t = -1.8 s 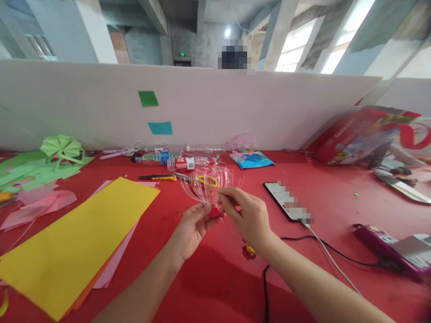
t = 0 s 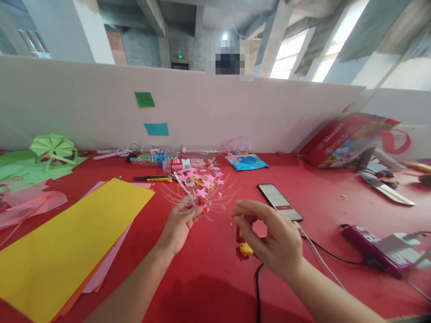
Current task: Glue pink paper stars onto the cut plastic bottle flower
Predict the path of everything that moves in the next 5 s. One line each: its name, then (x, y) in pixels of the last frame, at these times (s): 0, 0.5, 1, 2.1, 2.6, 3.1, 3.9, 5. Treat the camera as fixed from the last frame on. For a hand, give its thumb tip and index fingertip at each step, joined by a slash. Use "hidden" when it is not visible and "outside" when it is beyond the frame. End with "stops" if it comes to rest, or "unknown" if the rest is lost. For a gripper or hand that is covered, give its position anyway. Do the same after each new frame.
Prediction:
plastic bottle flower with pink stars: (201, 188) (199, 198) (206, 211) hidden (232, 167) stops
yellow paper sheet: (76, 240) (76, 240) (76, 240) (76, 240) (76, 240) (76, 240) (65, 238) (209, 248)
yellow hot glue gun: (247, 247) (247, 247) (247, 247) (247, 247) (247, 247) (273, 238) (261, 218) (271, 216)
left hand: (205, 207)/(203, 200) (196, 211)/(188, 203) (192, 206)/(194, 201) unknown
right hand: (241, 218)/(235, 206) (252, 193)/(250, 189) (229, 193)/(222, 193) unknown

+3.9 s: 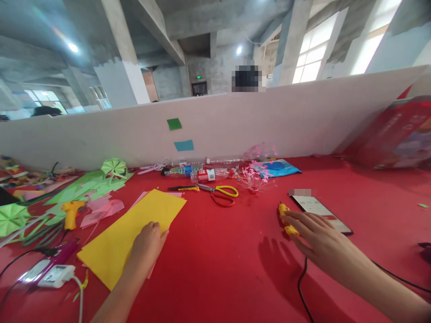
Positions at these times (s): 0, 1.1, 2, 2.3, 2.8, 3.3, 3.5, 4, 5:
yellow paper sheet: (131, 231) (235, 247) (213, 216) (223, 255) (221, 250) (222, 254) (224, 252) (245, 252) (255, 247)
yellow hot glue gun: (290, 224) (303, 224) (303, 224) (303, 224) (303, 224) (303, 224) (292, 221) (319, 208) (325, 209)
smartphone with charging cable: (321, 213) (321, 213) (321, 213) (321, 213) (317, 208) (341, 197) (349, 203) stops
left hand: (165, 230)/(164, 233) (200, 223)/(195, 207) (180, 218)/(181, 217) (193, 229)/(187, 228) (197, 230)/(193, 227) (194, 231)/(194, 226) (189, 229)/(189, 217) (202, 236)/(206, 230) (230, 254)/(239, 251)
right hand: (294, 233)/(280, 223) (269, 225)/(267, 224) (303, 255)/(294, 246) (321, 282)/(327, 299) (319, 217)/(326, 204) (332, 216)/(327, 200) (314, 249)/(294, 231) (347, 226)/(326, 216) (219, 205)/(220, 205)

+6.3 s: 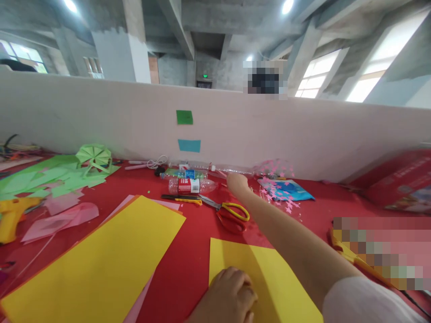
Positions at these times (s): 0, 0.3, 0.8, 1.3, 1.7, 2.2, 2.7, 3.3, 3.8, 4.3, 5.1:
yellow paper sheet: (259, 285) (259, 285) (270, 317) (272, 318) outside outside outside outside outside outside outside
pink pencil: (224, 175) (239, 191) (300, 314) outside outside outside (274, 281) (384, 282) (393, 282) (392, 283) (362, 284)
left hand: (250, 317)/(254, 302) (249, 316)/(256, 306) (237, 313)/(248, 299) (217, 290)/(216, 259) (231, 296)/(226, 262) outside/(258, 291) (223, 270)/(216, 243) outside/(295, 320) outside (210, 295)/(191, 269) (217, 263)/(213, 234)
right hand: (222, 179)/(225, 173) (229, 179)/(227, 179) (287, 301)/(272, 276) outside/(281, 286) outside/(323, 322) (325, 292)/(306, 277) (261, 266)/(250, 261) (327, 259)/(323, 256) (336, 259)/(331, 254) (328, 257)/(322, 251) (314, 261)/(305, 252)

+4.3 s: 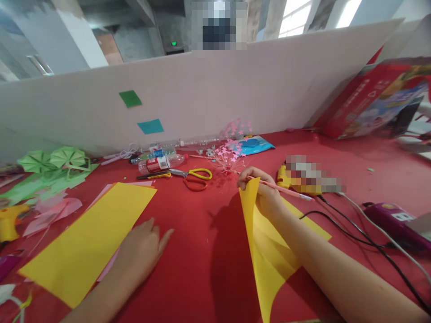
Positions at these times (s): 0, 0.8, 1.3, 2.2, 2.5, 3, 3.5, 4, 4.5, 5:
yellow paper sheet: (275, 244) (270, 244) (258, 234) stops
pink pencil: (279, 188) (267, 196) (242, 203) (224, 199) (226, 200) stops
left hand: (175, 235)/(164, 225) (178, 214)/(176, 196) (224, 248)/(220, 228) (212, 240)/(203, 219) (207, 232)/(200, 219) (201, 230)/(202, 224) (200, 231)/(202, 223) (200, 231)/(202, 224) (198, 233)/(203, 225) (198, 234)/(202, 225)
right hand: (245, 185)/(242, 182) (239, 191)/(233, 187) (220, 195)/(219, 197) (203, 206)/(206, 205) (205, 206)/(209, 207) (206, 209)/(210, 209) (206, 211)/(210, 211) (206, 207)/(210, 209) stops

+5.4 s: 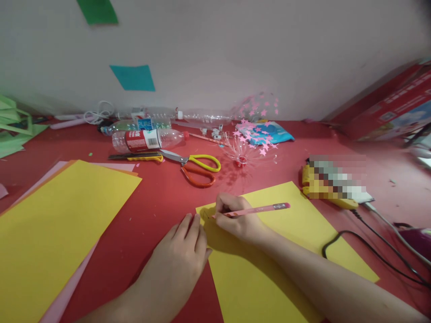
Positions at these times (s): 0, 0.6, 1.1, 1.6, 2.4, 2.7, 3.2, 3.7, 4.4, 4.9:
pink pencil: (251, 211) (246, 213) (245, 216) (252, 215) (250, 221) (249, 223) (247, 217) (246, 192) (254, 204) (262, 222)
left hand: (199, 248)/(204, 234) (198, 247)/(204, 233) (198, 247)/(204, 231) (196, 250)/(203, 235) (195, 251)/(203, 235) (194, 251)/(202, 235) (195, 251)/(204, 235) (197, 242)/(206, 223) (201, 229)/(203, 217) (200, 228)/(200, 208)
right hand: (219, 215)/(225, 216) (213, 215)/(219, 218) (212, 215)/(217, 218) (219, 212)/(223, 215) (216, 220)/(220, 223) (215, 221)/(218, 224) (215, 220)/(219, 222) (222, 185)/(222, 198) (221, 212)/(225, 214) (227, 225)/(225, 220)

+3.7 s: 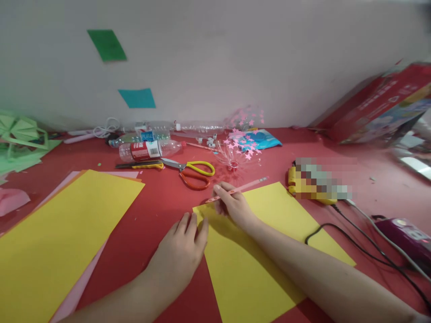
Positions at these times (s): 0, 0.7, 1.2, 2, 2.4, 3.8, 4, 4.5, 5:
pink pencil: (235, 191) (242, 201) (248, 216) (240, 221) (236, 219) (239, 219) (240, 219) (239, 220) (235, 223)
left hand: (195, 239)/(203, 222) (198, 226)/(200, 216) (197, 226)/(198, 208) (199, 230)/(196, 208) (197, 230)/(196, 208) stops
right hand: (214, 186)/(216, 198) (214, 209)/(218, 211) (220, 220)/(218, 216) (217, 230)/(214, 228) (213, 226)/(216, 227) (214, 225)/(219, 225) (216, 226)/(220, 226) (214, 227)/(218, 227) (207, 226)/(213, 228)

